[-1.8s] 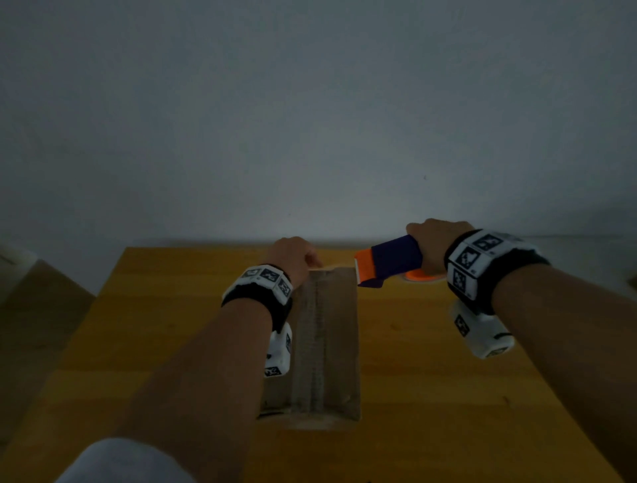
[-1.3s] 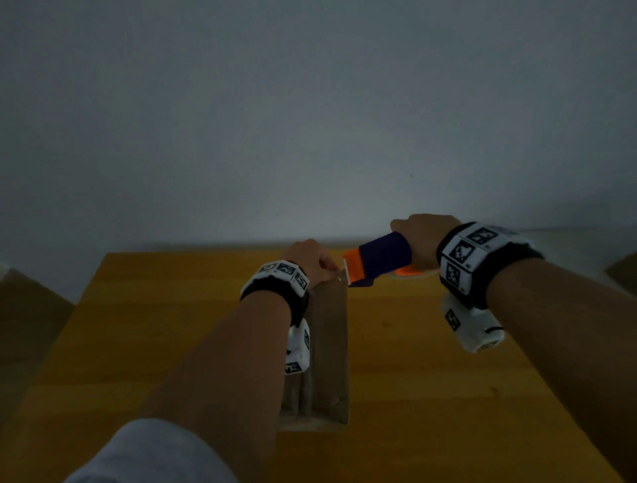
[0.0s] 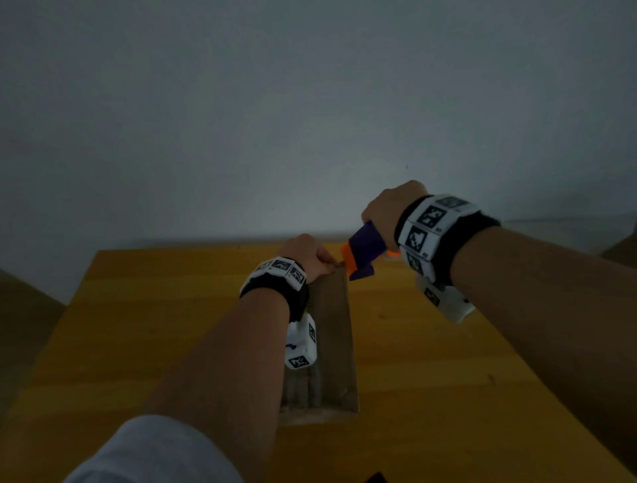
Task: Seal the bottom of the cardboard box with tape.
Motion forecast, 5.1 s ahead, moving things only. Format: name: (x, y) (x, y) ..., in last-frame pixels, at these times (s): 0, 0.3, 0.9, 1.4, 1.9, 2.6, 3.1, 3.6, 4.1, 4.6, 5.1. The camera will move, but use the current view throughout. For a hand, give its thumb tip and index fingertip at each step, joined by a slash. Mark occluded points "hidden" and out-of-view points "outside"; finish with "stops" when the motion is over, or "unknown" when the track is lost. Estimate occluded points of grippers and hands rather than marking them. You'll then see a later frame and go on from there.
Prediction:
brown cardboard box: (315, 341) (313, 341) (328, 323) (316, 301) (302, 315) (322, 336) (318, 336) (318, 336) (319, 336) (319, 342) (319, 342)
blue and orange tape dispenser: (372, 247) (385, 271) (393, 298) (406, 300) (401, 299) (401, 299) (401, 299) (412, 300) (400, 284) (377, 203) (363, 196)
left hand: (335, 265)/(334, 261) (330, 258)/(333, 256) (295, 250)/(299, 249) (251, 258)/(253, 270) (265, 309)/(241, 304) (306, 264)/(295, 266) (316, 268)/(310, 268) (317, 268)/(314, 267) (318, 261)/(314, 262) (342, 206)/(347, 202) (317, 191)/(328, 187)
right hand: (387, 225)/(382, 222) (392, 281)/(395, 259) (386, 293)/(408, 304) (401, 273)/(412, 282) (354, 269)/(356, 280) (367, 259)/(368, 272) (380, 308)/(401, 314) (421, 294)/(439, 290) (418, 293)/(423, 281) (408, 210)/(405, 189) (396, 203)/(388, 178)

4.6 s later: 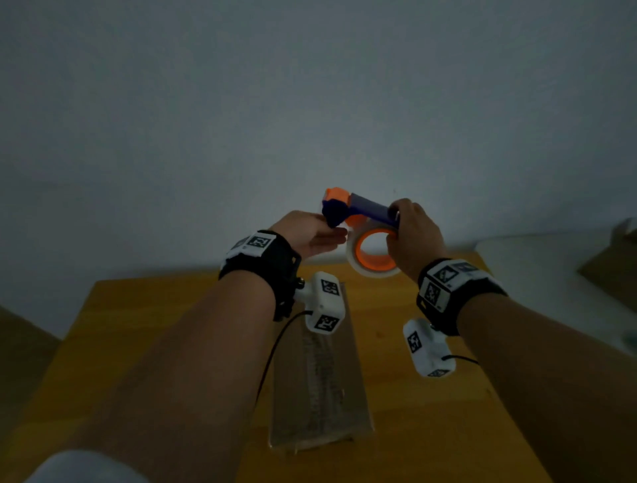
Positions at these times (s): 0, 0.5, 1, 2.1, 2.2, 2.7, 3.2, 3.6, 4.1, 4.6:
blue and orange tape dispenser: (366, 227) (352, 221) (347, 223) (341, 224) (337, 226) (331, 228) (336, 258) (387, 264) stops
left hand: (334, 231)/(339, 227) (311, 218)/(320, 214) (303, 218)/(315, 221) (289, 233)/(295, 230) (284, 230)/(286, 223) (285, 245)/(283, 250) (281, 267)/(283, 267) (258, 284)/(259, 285) (273, 286)/(274, 289) (270, 286)/(268, 279)
right hand: (396, 232)/(391, 213) (384, 226)/(375, 204) (378, 224)/(369, 201) (372, 220)/(363, 198) (366, 222)/(359, 200) (338, 239)/(354, 202) (352, 263)/(352, 244) (394, 269)/(401, 248) (406, 271)/(411, 249) (401, 271)/(408, 249)

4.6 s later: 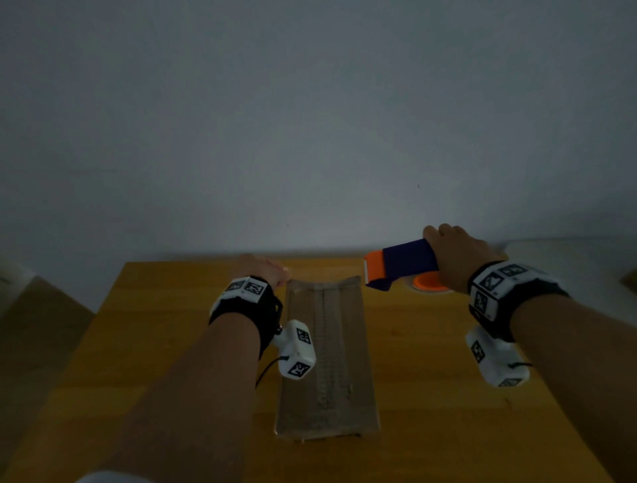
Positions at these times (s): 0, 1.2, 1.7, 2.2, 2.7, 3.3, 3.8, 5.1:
brown cardboard box: (326, 354) (327, 353) (332, 354) (334, 358) (333, 356) (329, 358) (326, 359) (321, 309)
blue and orange tape dispenser: (409, 264) (399, 271) (398, 269) (398, 269) (396, 264) (386, 286) (381, 299) (369, 318)
left hand: (286, 276)/(284, 270) (287, 280)/(305, 277) (297, 283)/(300, 284) (343, 287)/(342, 279) (342, 287)/(342, 280) (342, 285)/(348, 276) (329, 288)/(327, 278) (282, 283)/(258, 285)
right hand: (420, 269)/(429, 246) (412, 276)/(422, 250) (408, 276)/(421, 249) (414, 276)/(420, 249) (415, 268)/(407, 238) (398, 303)/(417, 275) (402, 314)/(409, 308) (361, 293)/(378, 311)

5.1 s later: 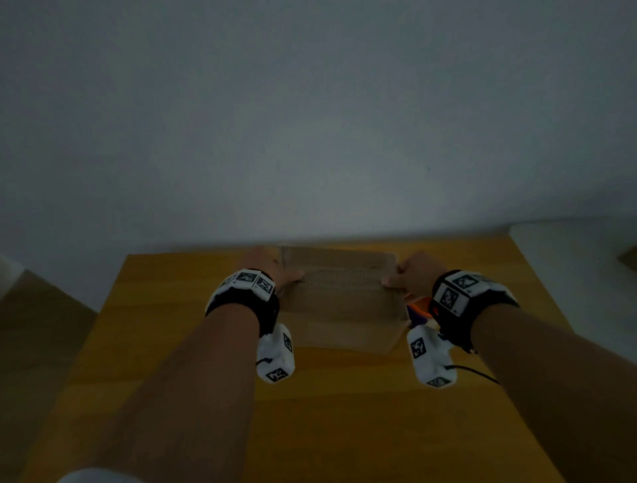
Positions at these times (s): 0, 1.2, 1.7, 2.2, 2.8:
brown cardboard box: (341, 294) (340, 289) (339, 295) (339, 296) (335, 255)
left hand: (299, 270)/(273, 273) (290, 270)/(272, 283) (274, 257)/(270, 263) (292, 281)/(277, 292) (285, 248)/(276, 253)
right hand: (380, 278)/(397, 294) (396, 262)/(392, 262) (398, 263)/(383, 267) (388, 269)/(402, 287) (395, 249)/(391, 249)

